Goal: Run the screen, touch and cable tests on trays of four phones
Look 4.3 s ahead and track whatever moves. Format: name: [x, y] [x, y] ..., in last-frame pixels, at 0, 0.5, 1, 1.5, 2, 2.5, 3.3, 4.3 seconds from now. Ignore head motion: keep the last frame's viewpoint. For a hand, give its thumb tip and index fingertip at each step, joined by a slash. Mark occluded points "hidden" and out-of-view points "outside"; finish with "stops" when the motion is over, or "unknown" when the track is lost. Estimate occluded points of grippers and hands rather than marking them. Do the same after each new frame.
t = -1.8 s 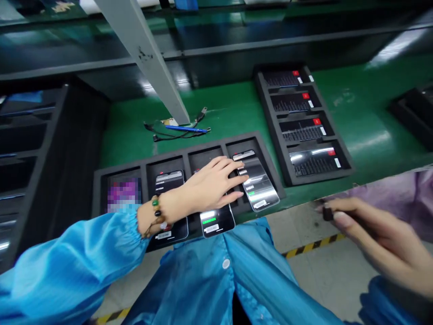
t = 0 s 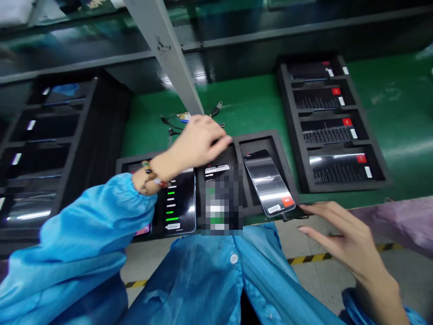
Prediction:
short black USB cable: [177, 125] [191, 95] [299, 248] [246, 246] [248, 246] [238, 245] [236, 238] [244, 235]
short black USB cable: [191, 131] [191, 131] [191, 131] [191, 131] [191, 131] [191, 131] [191, 131] [180, 121]
left hand: [229, 139]/[223, 144] [176, 100]/[171, 106] [288, 268]/[264, 256] [218, 197]/[219, 163] [218, 197]/[220, 165] [216, 184]/[219, 166] [214, 173]/[220, 167] [162, 125]/[159, 133]
right hand: [303, 223]/[304, 210] [309, 205]/[305, 201] [271, 265]/[247, 200] [250, 253]/[240, 247] [244, 253]/[241, 250] [237, 253]/[233, 247] [233, 246]/[231, 242] [257, 230]/[248, 228]

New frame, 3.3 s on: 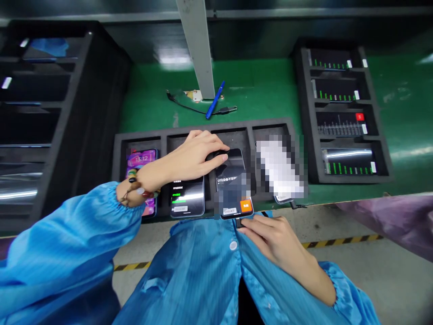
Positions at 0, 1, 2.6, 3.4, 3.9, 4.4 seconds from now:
short black USB cable: [198, 111] [192, 94] [189, 246] [193, 224] [195, 219] [224, 221]
left hand: [227, 156]/[229, 152] [179, 92]/[169, 105] [147, 176]/[142, 141] [183, 152]/[187, 147] [185, 156]/[188, 150] [202, 215]/[217, 204]
right hand: [242, 231]/[239, 227] [273, 214]/[266, 211] [188, 257]/[193, 253] [190, 236]/[196, 234] [194, 227]/[201, 232] [310, 213]/[299, 197]

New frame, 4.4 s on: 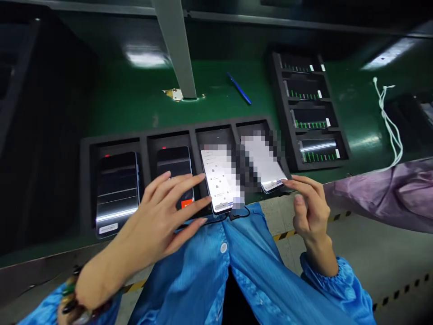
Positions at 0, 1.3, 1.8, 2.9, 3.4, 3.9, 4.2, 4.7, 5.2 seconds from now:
short black USB cable: [282, 190] [282, 190] [282, 190] [282, 190] [282, 190] [282, 190] [277, 182] [274, 180] [273, 184]
black foam tray of four phones: [195, 173] [195, 173] [195, 173] [189, 141] [188, 147] stops
left hand: [194, 215]/[208, 201] [220, 198]/[226, 179] [178, 194]/[184, 167] [47, 181]/[85, 160] [76, 182]/[88, 171] [155, 194]/[156, 187] [186, 210]/[193, 213] [130, 155]/[122, 140] [139, 151]/[131, 138]
right hand: [294, 197]/[284, 184] [282, 176]/[272, 159] [286, 171]/[280, 154] [289, 151]/[277, 136] [188, 210]/[193, 203] [272, 159]/[276, 151] [266, 178]/[275, 179] [263, 173]/[265, 178] [263, 177]/[265, 177]

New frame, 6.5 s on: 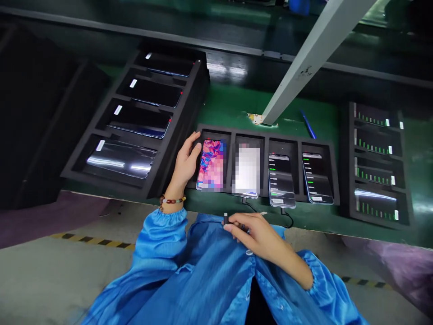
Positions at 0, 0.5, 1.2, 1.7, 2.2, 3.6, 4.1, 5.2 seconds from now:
short black USB cable: [230, 222] [222, 219] [221, 221] [220, 220] [218, 209] [233, 203] stops
left hand: [204, 144]/[203, 133] [210, 164]/[206, 148] [212, 167]/[206, 144] [212, 167]/[207, 145] [210, 151]/[211, 144] [205, 145]/[211, 144] [203, 146]/[209, 143] [210, 129]/[218, 131]
right hand: [224, 227]/[231, 236] [221, 225]/[223, 225] [220, 226]/[222, 226] [219, 226]/[222, 226] [216, 214]/[223, 216] [271, 207]/[260, 196] [270, 196]/[261, 180] unknown

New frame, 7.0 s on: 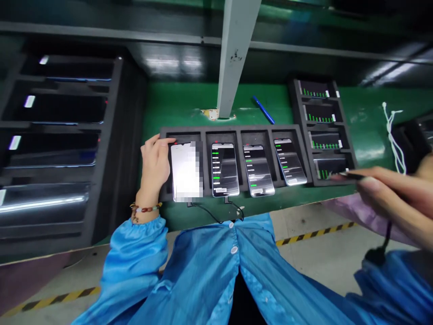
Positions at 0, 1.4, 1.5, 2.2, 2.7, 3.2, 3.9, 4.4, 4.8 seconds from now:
short black USB cable: [205, 209] [205, 209] [205, 209] [205, 209] [205, 209] [197, 202] [190, 204] stops
short black USB cable: [379, 203] [231, 120] stops
short black USB cable: [237, 206] [229, 204] [230, 204] [298, 194] [229, 120] [244, 112] stops
left hand: [162, 142]/[175, 141] [190, 178]/[180, 156] [188, 167]/[179, 147] [184, 161]/[176, 143] [179, 159]/[176, 146] [173, 156]/[176, 147] stops
right hand: [331, 173]/[317, 160] [224, 202]/[230, 210] [226, 199]/[231, 209] [303, 210]/[296, 210] [226, 127]/[231, 118] [192, 219]/[194, 203] [180, 207]/[193, 205] [181, 205]/[195, 205] [184, 207]/[192, 209]

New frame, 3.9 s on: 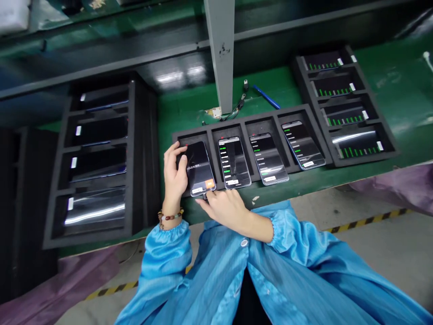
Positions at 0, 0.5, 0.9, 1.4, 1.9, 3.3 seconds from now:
short black USB cable: [206, 198] [206, 198] [205, 200] [236, 127] [237, 105] [208, 118]
right hand: [198, 201]/[210, 199] [199, 200]/[211, 199] [201, 201]/[209, 203] [230, 135]/[242, 130] [239, 96]/[237, 104] [220, 118]/[217, 116]

